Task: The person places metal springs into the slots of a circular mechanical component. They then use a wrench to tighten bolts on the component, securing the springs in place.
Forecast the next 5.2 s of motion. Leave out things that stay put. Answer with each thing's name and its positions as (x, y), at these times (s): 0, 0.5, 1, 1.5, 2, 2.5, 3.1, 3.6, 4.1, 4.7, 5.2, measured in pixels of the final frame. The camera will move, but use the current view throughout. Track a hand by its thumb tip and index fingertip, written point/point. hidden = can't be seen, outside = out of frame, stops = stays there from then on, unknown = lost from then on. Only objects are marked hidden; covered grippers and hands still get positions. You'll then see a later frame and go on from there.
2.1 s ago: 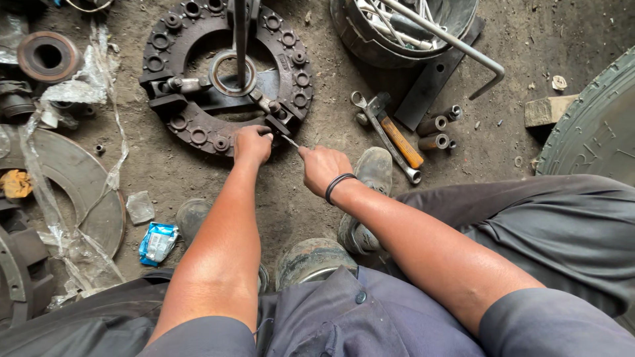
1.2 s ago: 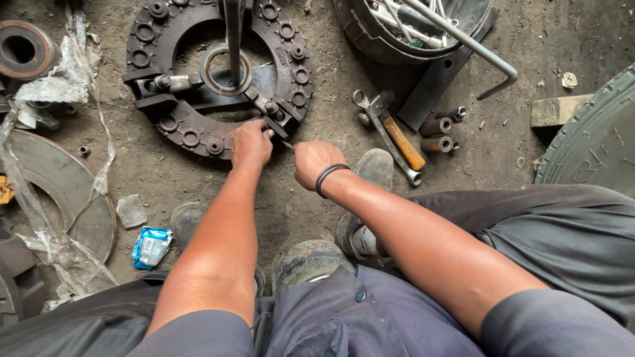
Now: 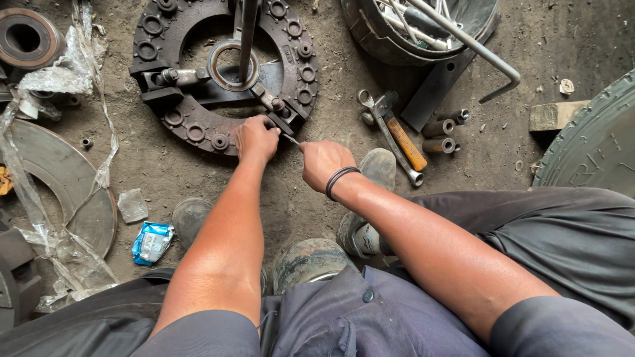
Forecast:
screwdriver with dark handle: (295, 142) (293, 138) (297, 142) (293, 143) (305, 140) (314, 149) (299, 143) (298, 143) (301, 139) (305, 144) (294, 142)
left hand: (279, 129)/(274, 123) (279, 131)/(275, 126) (281, 132)/(274, 127) (277, 132)/(266, 123) (277, 127)/(267, 124) (279, 128)/(272, 122) (278, 126)/(274, 124) (274, 123)/(270, 121) (274, 125)/(274, 122) (275, 125)/(273, 122) (276, 140)/(273, 141)
right hand: (314, 163)/(302, 151) (312, 138)/(307, 143) (320, 157)/(304, 146) (320, 158)/(307, 150) (341, 153)/(319, 139) (336, 156)/(325, 151) (324, 158)/(315, 152) (322, 156)/(312, 151) (323, 151)/(313, 145) (320, 152)/(312, 144) (309, 153)/(310, 149)

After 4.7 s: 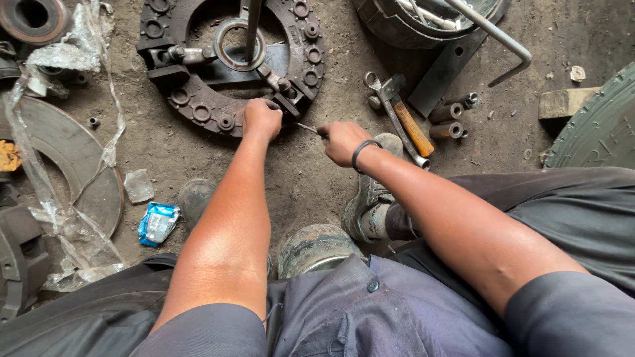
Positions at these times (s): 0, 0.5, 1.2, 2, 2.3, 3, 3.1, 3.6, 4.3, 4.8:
left hand: (281, 111)/(279, 107) (282, 127)/(279, 127) (303, 130)/(293, 125) (304, 134)/(286, 125) (305, 135)/(286, 125) (303, 134)/(284, 126) (303, 134)/(285, 124) (307, 132)/(285, 120) stops
right hand: (327, 137)/(318, 129) (316, 137)/(317, 134) (325, 138)/(325, 131) (324, 141)/(323, 140) (323, 140)/(324, 139) (318, 143)/(319, 142) stops

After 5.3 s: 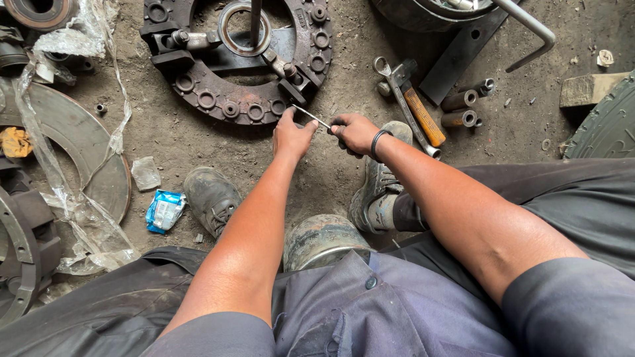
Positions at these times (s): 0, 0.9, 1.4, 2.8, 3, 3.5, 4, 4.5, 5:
left hand: (316, 124)/(292, 108) (304, 112)/(296, 122) (311, 109)/(304, 119) (310, 110)/(305, 120) (310, 110)/(304, 120) (311, 108)/(303, 116) (311, 107)/(304, 118) (314, 110)/(304, 116) (302, 108)/(293, 107)
right hand: (332, 129)/(328, 133) (318, 133)/(320, 133) (327, 142)/(327, 127) (328, 124)/(343, 121) (328, 123)/(344, 122) (328, 123)/(344, 124) (329, 121)/(345, 122) (335, 120)/(352, 124) (336, 124)/(353, 131)

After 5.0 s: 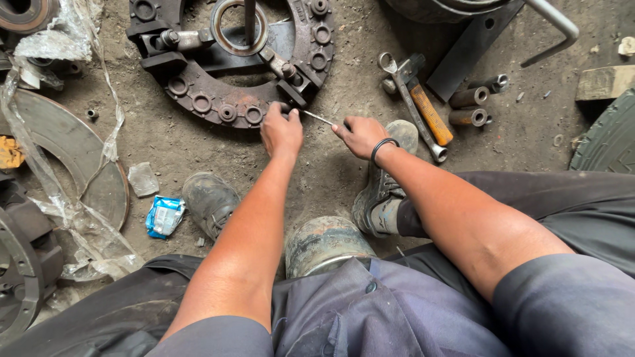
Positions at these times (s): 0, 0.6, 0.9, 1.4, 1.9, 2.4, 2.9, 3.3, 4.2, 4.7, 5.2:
screwdriver with dark handle: (321, 120) (320, 139) (321, 136) (324, 127) (320, 125) (324, 134) (320, 131) (317, 137) (316, 131) (315, 132) (309, 135)
left hand: (297, 111)/(289, 110) (289, 112)/(281, 112) (287, 113)/(281, 114) (289, 111)/(282, 105) (292, 110)/(293, 110) (281, 109)/(284, 108) (283, 103)/(283, 102) (280, 105)/(281, 108) (288, 108)/(282, 104) stops
right hand: (332, 128)/(349, 134) (328, 144)/(348, 148) (330, 142)/(349, 146) (331, 135)/(349, 140) (326, 138)/(342, 143) (332, 147)/(346, 145) (328, 146)/(340, 144) (323, 151)/(338, 154) (320, 145)/(329, 155) (319, 144)/(327, 155) (313, 149)/(317, 158)

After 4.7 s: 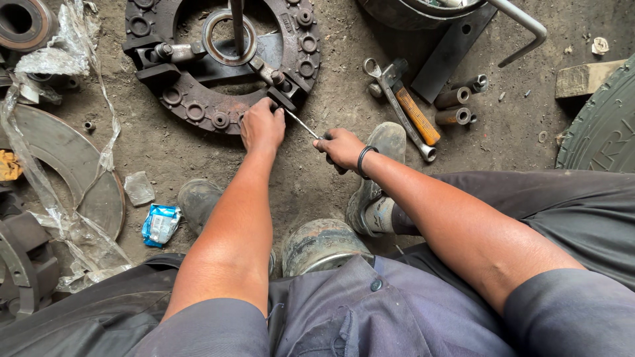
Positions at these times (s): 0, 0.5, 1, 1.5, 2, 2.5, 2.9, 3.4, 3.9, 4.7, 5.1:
right hand: (313, 142)/(322, 152) (308, 147)/(313, 156) (308, 150)/(316, 159) (306, 146)/(310, 156) (306, 135)/(320, 140) (312, 147)/(316, 137) (305, 146)/(312, 134) (309, 151)/(314, 138) (309, 150)/(311, 142) (307, 148)/(311, 139) (310, 145)/(313, 137)

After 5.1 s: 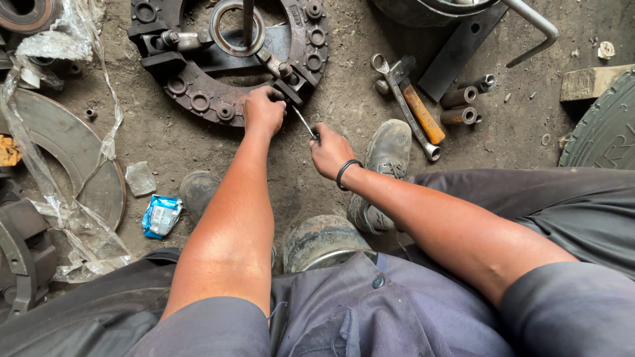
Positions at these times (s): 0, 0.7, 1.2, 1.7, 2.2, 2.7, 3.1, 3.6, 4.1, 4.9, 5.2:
right hand: (313, 140)/(316, 132) (308, 140)/(310, 134) (311, 144)/(314, 135) (309, 145)/(313, 138) (309, 143)/(312, 136) (307, 140)/(310, 132) (309, 145)/(309, 140) (309, 144)/(310, 139) (310, 147)/(311, 143) (306, 149)/(306, 145) (308, 149)/(302, 145)

